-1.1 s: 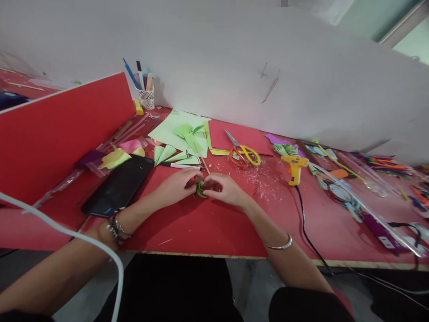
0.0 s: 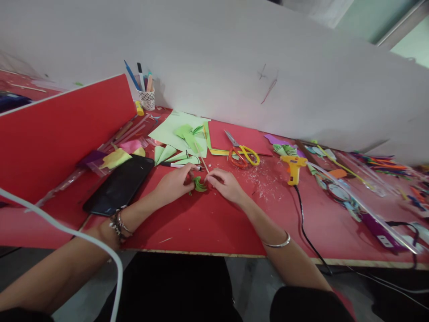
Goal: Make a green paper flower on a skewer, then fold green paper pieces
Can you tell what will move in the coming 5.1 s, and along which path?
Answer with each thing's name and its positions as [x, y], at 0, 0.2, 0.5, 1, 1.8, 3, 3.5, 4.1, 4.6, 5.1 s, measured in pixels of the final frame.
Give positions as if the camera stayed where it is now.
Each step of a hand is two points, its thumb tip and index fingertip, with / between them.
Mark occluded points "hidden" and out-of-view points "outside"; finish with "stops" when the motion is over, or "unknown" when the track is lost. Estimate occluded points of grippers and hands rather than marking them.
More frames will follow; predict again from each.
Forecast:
green paper flower on skewer: [200, 185] [200, 186] [202, 186] [204, 188] [206, 177] [215, 168] [213, 170] [209, 172] [207, 176] [207, 176]
light green paper cone: [190, 160] [190, 160] [190, 160] [190, 160] hidden [199, 164] [198, 167] [198, 173] [199, 177] [198, 178]
left hand: [192, 183]/[197, 171] [195, 185]/[199, 172] [196, 184]/[200, 181] [201, 183]/[203, 180] [199, 166]/[192, 157] [196, 169]/[197, 164] [202, 172]/[204, 169] [205, 178]/[204, 170] [211, 188]/[208, 175] [211, 188]/[213, 177]
right hand: [208, 178]/[205, 183] [202, 186]/[203, 186] [203, 185]/[204, 187] [205, 181]/[201, 180] [212, 172]/[210, 170] [223, 163]/[221, 162] [223, 164]/[221, 167] [217, 167]/[219, 169] [214, 171]/[217, 171] [209, 178]/[206, 171]

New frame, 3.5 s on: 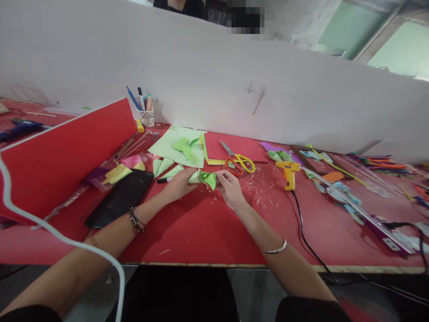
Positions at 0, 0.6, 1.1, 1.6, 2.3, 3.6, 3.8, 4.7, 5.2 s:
green paper flower on skewer: [209, 180] [206, 182] [204, 186] [204, 186] [204, 187] [200, 189] stops
light green paper cone: [195, 178] [195, 183] [196, 187] [196, 188] [195, 190] stops
left hand: [199, 182]/[201, 179] [202, 188]/[201, 180] [208, 197]/[205, 185] [208, 198]/[210, 187] [208, 199]/[208, 195] [208, 198]/[205, 193] [207, 195]/[207, 190] [209, 200]/[212, 184] [206, 199]/[210, 184]
right hand: [218, 173]/[217, 177] [212, 177]/[215, 179] [210, 181]/[213, 181] [205, 188]/[202, 181] [202, 193]/[199, 184] [206, 189]/[203, 188] [206, 189]/[205, 181] [207, 186]/[201, 180] [207, 188]/[198, 181]

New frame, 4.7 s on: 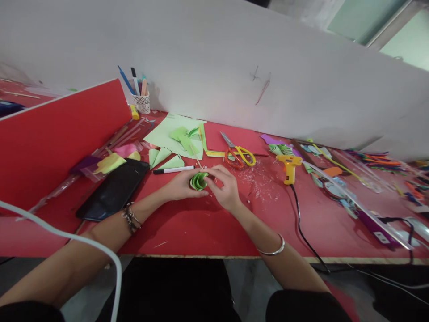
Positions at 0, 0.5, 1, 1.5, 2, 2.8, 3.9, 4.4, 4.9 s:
light green paper cone: [193, 183] [192, 184] [191, 186] [191, 186] [191, 187] [191, 186] [193, 184] [190, 190] [190, 192]
left hand: [207, 192]/[210, 176] [205, 192]/[209, 176] [204, 192]/[207, 183] [204, 193]/[208, 183] [206, 193]/[204, 186] [205, 197]/[210, 183] [204, 191]/[213, 174] [200, 182]/[211, 178] [202, 185]/[210, 180]

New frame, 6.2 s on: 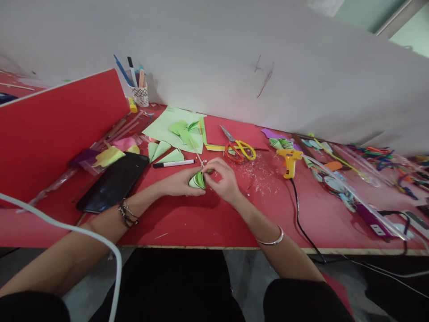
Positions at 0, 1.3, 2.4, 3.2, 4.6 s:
green paper flower on skewer: [200, 180] [210, 162] [207, 164] [201, 170] [200, 174]
light green paper cone: [162, 149] [162, 145] [195, 158] [193, 171] [192, 174]
left hand: [205, 192]/[210, 176] [180, 160]/[177, 149] [197, 164]/[198, 156] [198, 177]/[202, 168] [196, 181]/[200, 175]
right hand: [206, 173]/[203, 174] [218, 160]/[218, 159] [215, 162]/[216, 161] [209, 168]/[208, 168] [207, 172]/[204, 172]

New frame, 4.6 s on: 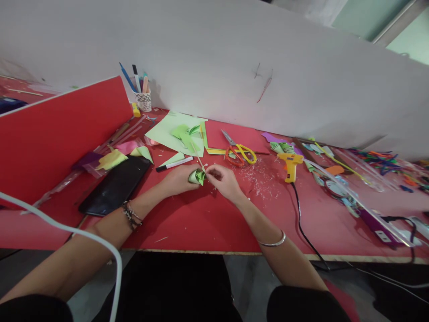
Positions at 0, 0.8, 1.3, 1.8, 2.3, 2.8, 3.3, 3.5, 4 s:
green paper flower on skewer: [200, 177] [200, 176] [198, 174] [204, 169] [205, 170] [205, 172] [203, 173] [204, 172] [204, 169]
left hand: [197, 184]/[200, 178] [205, 183]/[207, 179] [206, 178]/[203, 183] [201, 175]/[199, 165] [205, 178]/[206, 168] [203, 176]/[201, 175] [202, 175]/[200, 177] [203, 172]/[201, 176] [204, 172]/[202, 173]
right hand: [207, 176]/[205, 175] [208, 175]/[201, 176] [206, 176]/[203, 174] [212, 168]/[209, 167] [211, 168]/[211, 169] [210, 170]/[210, 168] [207, 173]/[207, 171] [207, 172]/[208, 170] [208, 170]/[209, 167]

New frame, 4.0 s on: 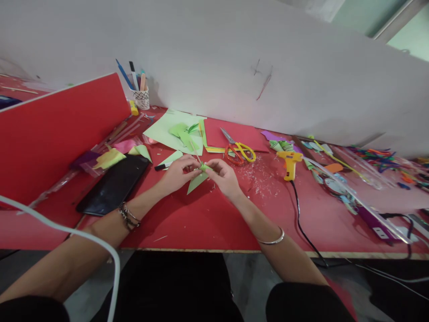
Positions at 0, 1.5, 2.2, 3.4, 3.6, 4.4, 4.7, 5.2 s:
green paper flower on skewer: [203, 167] [208, 175] [205, 170] [204, 172] [204, 172] [209, 173] stops

